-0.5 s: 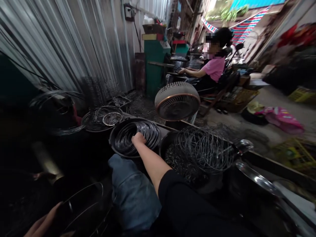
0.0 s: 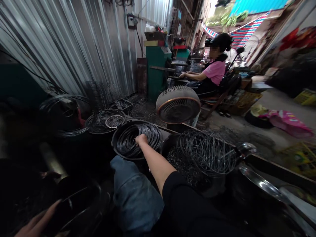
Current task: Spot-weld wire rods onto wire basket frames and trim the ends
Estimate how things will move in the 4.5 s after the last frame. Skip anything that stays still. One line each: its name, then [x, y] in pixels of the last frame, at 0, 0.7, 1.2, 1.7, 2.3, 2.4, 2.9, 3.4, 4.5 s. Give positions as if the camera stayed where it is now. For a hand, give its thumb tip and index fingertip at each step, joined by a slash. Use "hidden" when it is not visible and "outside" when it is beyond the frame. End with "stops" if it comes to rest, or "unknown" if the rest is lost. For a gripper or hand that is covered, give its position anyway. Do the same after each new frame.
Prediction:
thin wire ring: hidden [143, 152] [149, 162] [146, 176] [85, 223] [76, 235] [47, 235] [56, 200] [51, 183]
round wire basket frame: hidden [82, 229] outside outside outside outside [80, 219] [75, 202] [69, 184]
right hand: [134, 137]/[137, 138] [158, 144]/[159, 146] [164, 150]/[170, 151] [154, 161]/[157, 158] [63, 209]/[59, 208] [53, 218]/[48, 218] [29, 228]/[23, 231] [69, 190]/[69, 190] [61, 175]/[64, 174]

